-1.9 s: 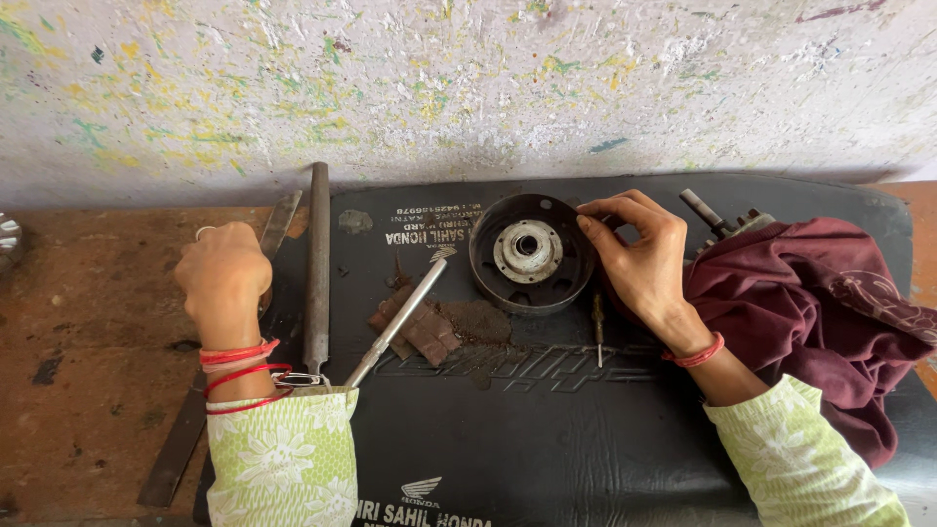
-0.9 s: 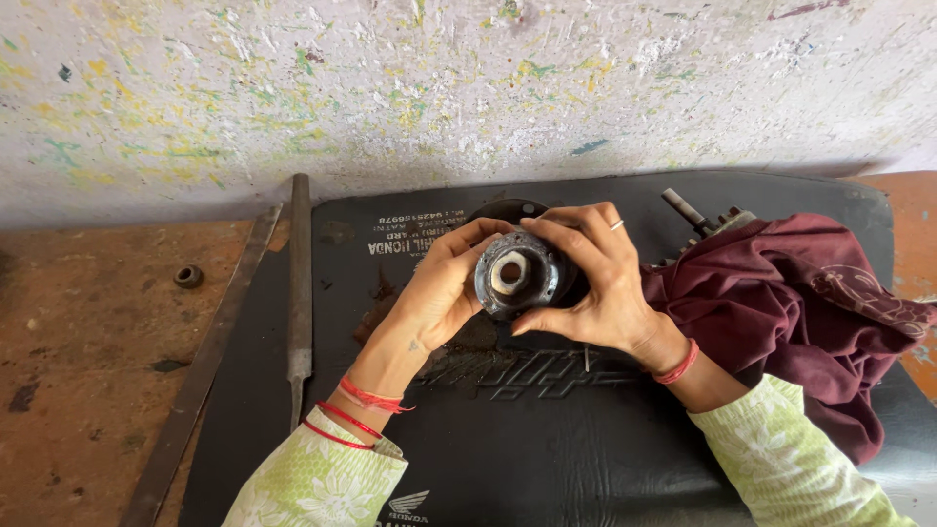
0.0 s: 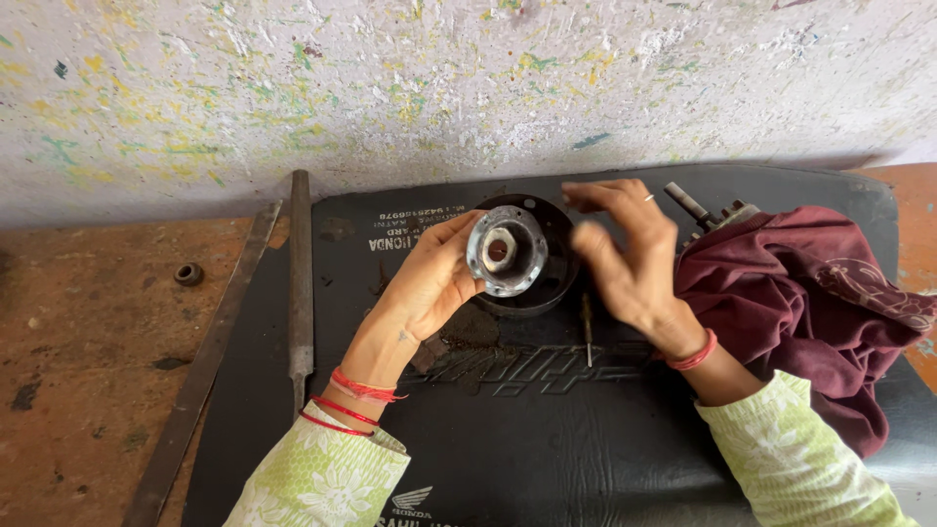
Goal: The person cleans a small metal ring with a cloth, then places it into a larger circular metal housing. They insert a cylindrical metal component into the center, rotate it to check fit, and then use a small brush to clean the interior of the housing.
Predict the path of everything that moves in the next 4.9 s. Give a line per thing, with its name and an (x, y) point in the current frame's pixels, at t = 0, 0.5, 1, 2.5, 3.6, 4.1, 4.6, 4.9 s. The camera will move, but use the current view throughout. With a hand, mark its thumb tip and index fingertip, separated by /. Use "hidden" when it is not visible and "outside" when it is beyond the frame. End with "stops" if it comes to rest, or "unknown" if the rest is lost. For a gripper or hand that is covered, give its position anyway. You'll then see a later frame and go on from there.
small flanged metal hub: (507, 250) (495, 228) (488, 209) (486, 212) (471, 260) (474, 265) (471, 260) (481, 273)
large round black metal housing: (521, 256) (521, 256) (521, 256) (568, 215) stops
small yellow-handled screwdriver: (587, 325) (587, 325) (587, 325) (587, 325) (579, 320) (508, 315) (501, 298) (502, 260)
left hand: (483, 221)/(506, 216) (504, 241)/(478, 188) (492, 239)/(495, 187) (489, 236)/(490, 197) (471, 274)/(480, 235) (470, 248)/(469, 222) (474, 280)/(466, 234) (488, 297)/(470, 242)
right hand: (565, 235)/(572, 188) (593, 206)/(598, 197) (577, 217)/(588, 217) (626, 203)/(627, 196) (590, 314)/(572, 303) (521, 312)/(517, 296) (534, 291)/(500, 279) (535, 261)/(529, 249)

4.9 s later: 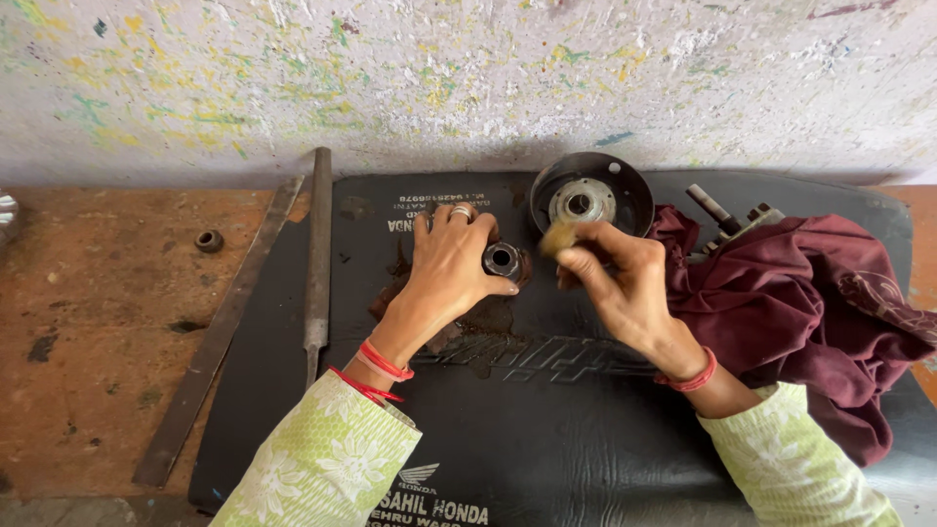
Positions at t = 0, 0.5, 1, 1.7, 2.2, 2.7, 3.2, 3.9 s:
small yellow-handled screwdriver: (558, 242) (585, 266) (575, 284) (553, 302) (555, 294) (563, 277) (546, 301) (553, 302)
left hand: (508, 289)/(493, 232) (517, 291)/(500, 238) (505, 290)/(506, 244) (503, 286)/(507, 243) (504, 282)/(504, 242) (497, 272)/(497, 234) (501, 269)/(509, 248) (500, 268)/(503, 241)
right hand: (562, 253)/(556, 242) (548, 265)/(551, 251) (538, 283)/(541, 266) (524, 299)/(526, 281) (530, 288)/(532, 272) (546, 279)/(550, 266) (527, 309)/(541, 301) (531, 298)/(545, 298)

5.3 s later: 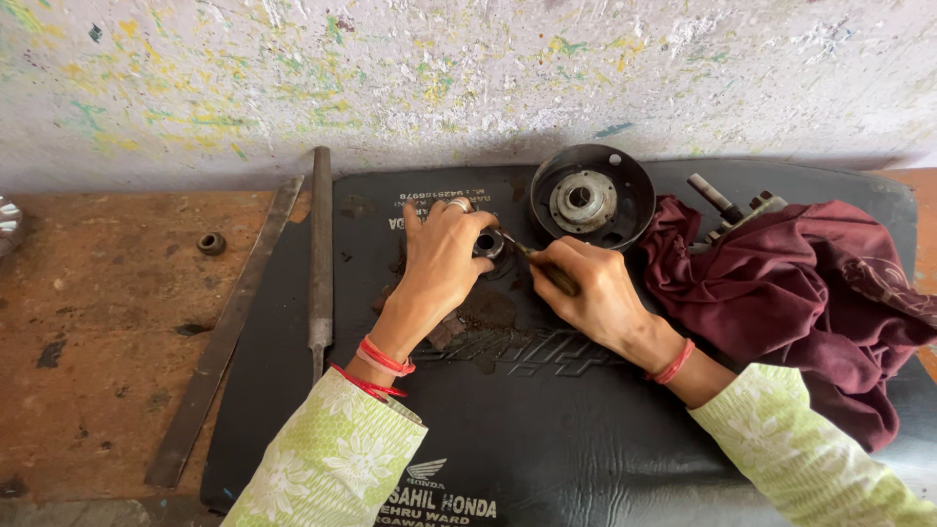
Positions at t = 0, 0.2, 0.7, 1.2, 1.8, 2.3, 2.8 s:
small yellow-handled screwdriver: (546, 266) (564, 271) (543, 287) (541, 273) (549, 273) (554, 291) (552, 277)
right hand: (537, 274)/(541, 261) (550, 269)/(558, 262) (531, 284)/(544, 280) (529, 275)/(540, 267) (535, 278)/(540, 266) (536, 283)/(543, 275) (537, 274)/(551, 271)

